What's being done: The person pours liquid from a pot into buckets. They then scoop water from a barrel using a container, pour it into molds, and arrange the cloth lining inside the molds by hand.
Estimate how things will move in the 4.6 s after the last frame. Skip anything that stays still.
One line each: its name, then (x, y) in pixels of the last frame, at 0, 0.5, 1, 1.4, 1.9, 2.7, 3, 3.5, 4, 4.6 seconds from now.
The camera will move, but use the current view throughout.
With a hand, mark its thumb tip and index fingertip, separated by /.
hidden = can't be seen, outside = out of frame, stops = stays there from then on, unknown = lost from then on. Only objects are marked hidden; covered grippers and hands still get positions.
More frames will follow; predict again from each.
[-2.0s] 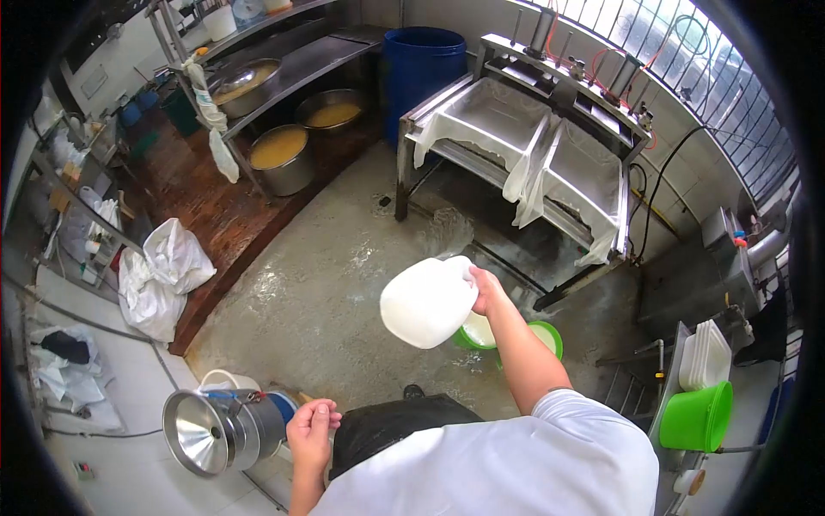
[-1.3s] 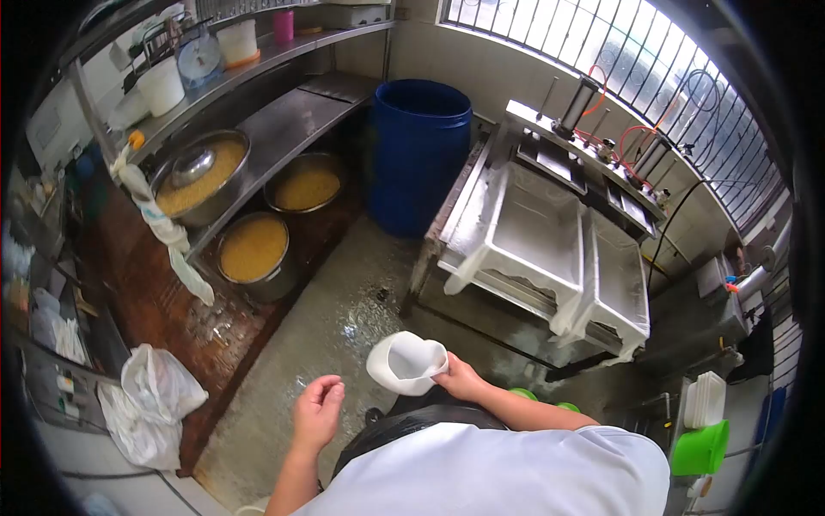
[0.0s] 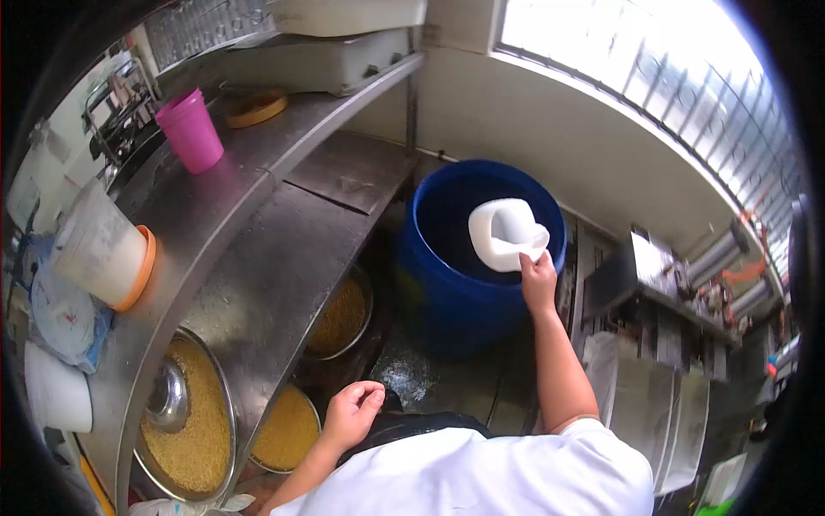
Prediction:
white plastic jug scoop: (507, 235) (495, 270) (489, 262) (481, 252) (469, 237) (580, 491) outside outside outside (667, 508)
left hand: (380, 392)/(382, 389) (358, 322)/(359, 324) (376, 336)/(375, 339) (377, 335)/(376, 339) (358, 333)/(355, 332) (399, 423)/(401, 422) (436, 442)/(437, 442) (511, 497)/(508, 495) outside/(500, 515) (507, 514)/(507, 505)
right hand: (525, 251)/(530, 244) (486, 261)/(489, 256) (449, 283)/(452, 281) (433, 272)/(431, 269) (477, 210)/(474, 214) (638, 461)/(670, 433) (671, 487)/(694, 477) (696, 493)/(700, 486) unknown

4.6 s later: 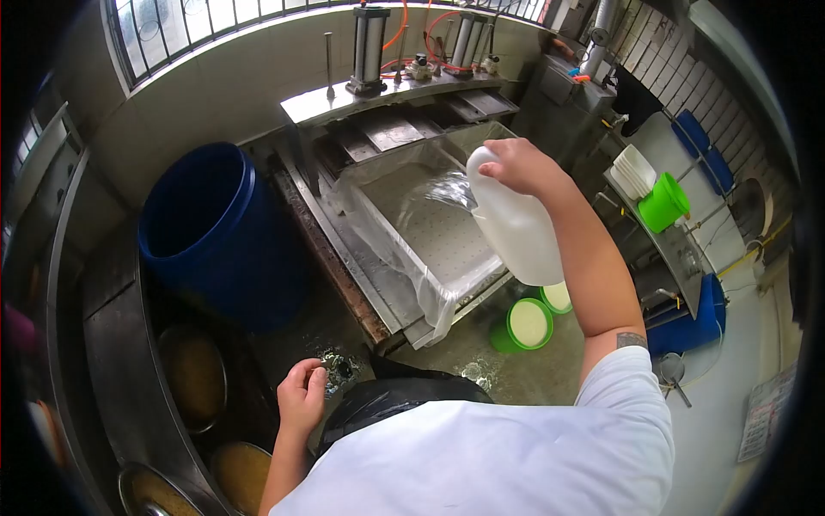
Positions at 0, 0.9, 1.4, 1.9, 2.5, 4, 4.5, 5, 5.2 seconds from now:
white plastic jug scoop: (516, 222) (494, 192) (389, 155) (156, 255) hidden hidden hidden hidden hidden
left hand: (321, 368)/(319, 361) (282, 384)/(282, 376) (280, 398)/(280, 392) (316, 430)/(308, 423) (318, 469)/(303, 461) unknown
right hand: (484, 164)/(489, 141) (478, 156)/(479, 151) (448, 119)/(483, 87) (351, 393)/(328, 379) (390, 391)/(379, 372) unknown

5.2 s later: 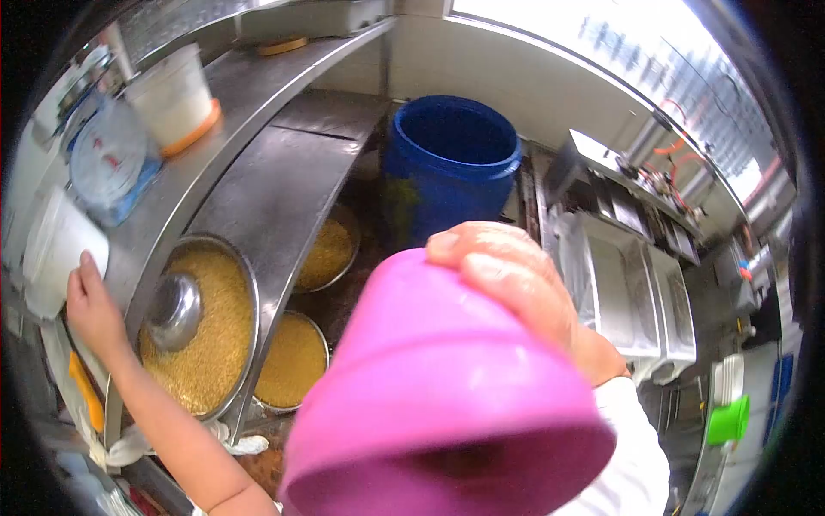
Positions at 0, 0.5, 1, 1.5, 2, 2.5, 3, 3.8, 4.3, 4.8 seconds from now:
pink plastic cup: (441, 393) (519, 492) (568, 437) (627, 298) (611, 130) (547, 27) (417, 119) (220, 74) stops
left hand: (85, 252)/(94, 272) (87, 251)/(96, 275) (86, 251)/(96, 278) (86, 254)/(97, 280) (83, 258)/(93, 282) (81, 262)/(91, 290) (78, 272)/(89, 294) (86, 257)/(96, 283) (193, 267)/(201, 260) (505, 446)/(504, 423)
right hand: (435, 360)/(454, 259) (459, 510)/(597, 495) (510, 483)/(744, 421) unknown

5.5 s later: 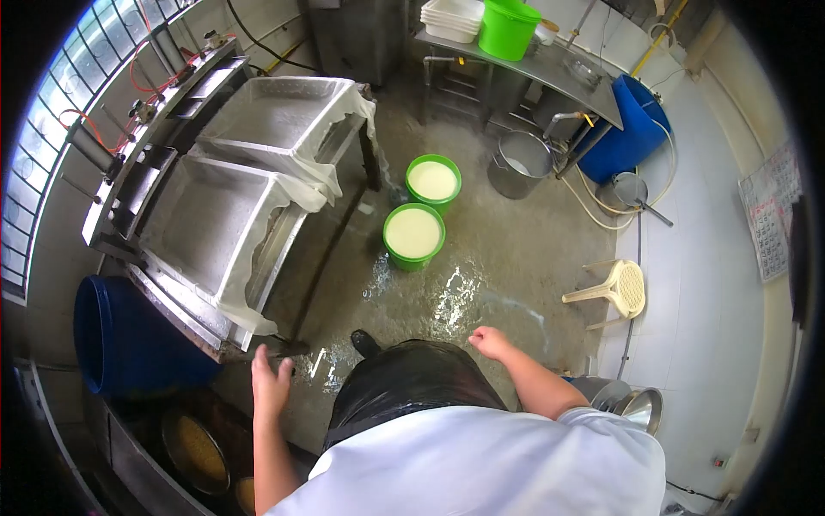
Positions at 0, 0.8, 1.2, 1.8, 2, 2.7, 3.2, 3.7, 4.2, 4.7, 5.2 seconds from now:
white mold lining cloth: (206, 235) (210, 225) (206, 228) (208, 229) (210, 221) (205, 225) (205, 225) (205, 225) (207, 227) (207, 220) (227, 238)
left hand: (289, 359)/(262, 342) (252, 348)/(260, 348) (243, 337)/(225, 337) (255, 297)/(260, 304) (280, 294)/(276, 302) (327, 243)/(285, 190) (300, 278)/(278, 241) (242, 267)/(228, 257) (252, 287)/(252, 276) (224, 238)/(231, 265) (181, 215)/(182, 239)
right hand: (470, 336)/(475, 333) (355, 252)/(360, 246) (280, 204)/(286, 186) (441, 266)/(448, 264) (441, 258)/(449, 260) (306, 250)/(288, 198) (301, 274)/(286, 239) (259, 227)/(223, 216) (281, 222)/(277, 230) (252, 232)/(249, 222) (211, 215)/(211, 199)

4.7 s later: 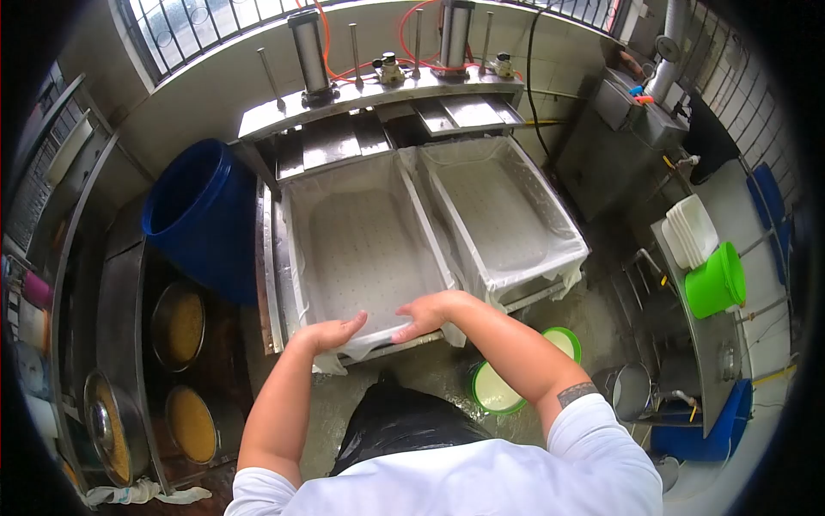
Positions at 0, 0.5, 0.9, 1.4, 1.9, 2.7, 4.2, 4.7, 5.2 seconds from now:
white mold lining cloth: (366, 250) (369, 269) (376, 276) (378, 284) (363, 246) (370, 255) (362, 261) (371, 266) (364, 249)
left hand: (368, 316)/(352, 325) (346, 224)/(330, 235) (343, 203)/(322, 198) (340, 197)/(323, 193) (368, 343)/(364, 326) (327, 357)/(323, 351) (275, 336)/(286, 333) (282, 376)/(287, 379) (363, 330)/(356, 296)
right hand: (397, 341)/(401, 308) (373, 249)/(386, 228) (368, 198)/(375, 189) (371, 199)/(372, 190) (431, 326)/(414, 314) (450, 311)/(460, 291) (467, 280)/(472, 278) (488, 311)/(490, 307) (428, 322)/(399, 301)

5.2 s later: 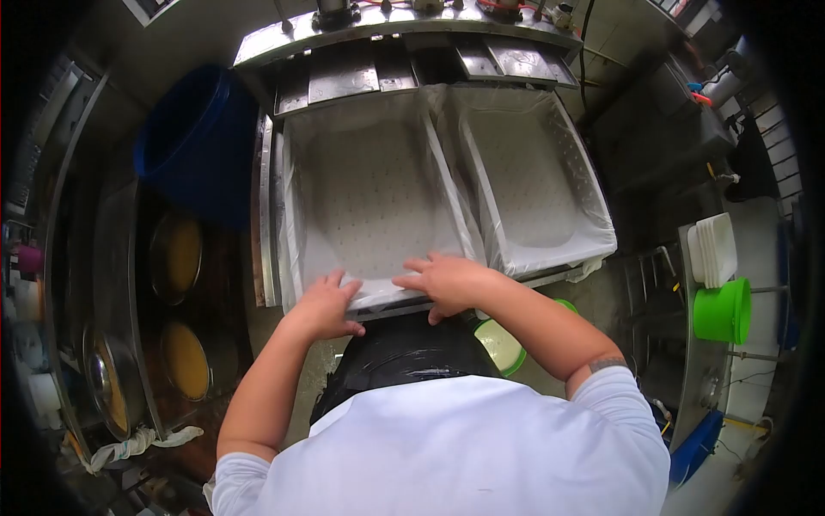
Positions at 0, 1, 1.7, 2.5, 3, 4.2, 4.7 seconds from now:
white mold lining cloth: (371, 204) (367, 197) (379, 216) (387, 186) (393, 206) (394, 241) (450, 280)
left hand: (361, 306)/(356, 266) (349, 174)/(326, 157) (351, 141)/(332, 123) (367, 329)/(366, 300) (329, 323)/(301, 284) (367, 375)/(360, 358) (471, 391)/(465, 370)
right hand: (435, 308)/(405, 278) (381, 170)/(390, 151) (381, 146)/(381, 120) (446, 313)/(417, 299) (447, 306)/(434, 294) (488, 396)/(492, 385) (626, 383)/(631, 373)

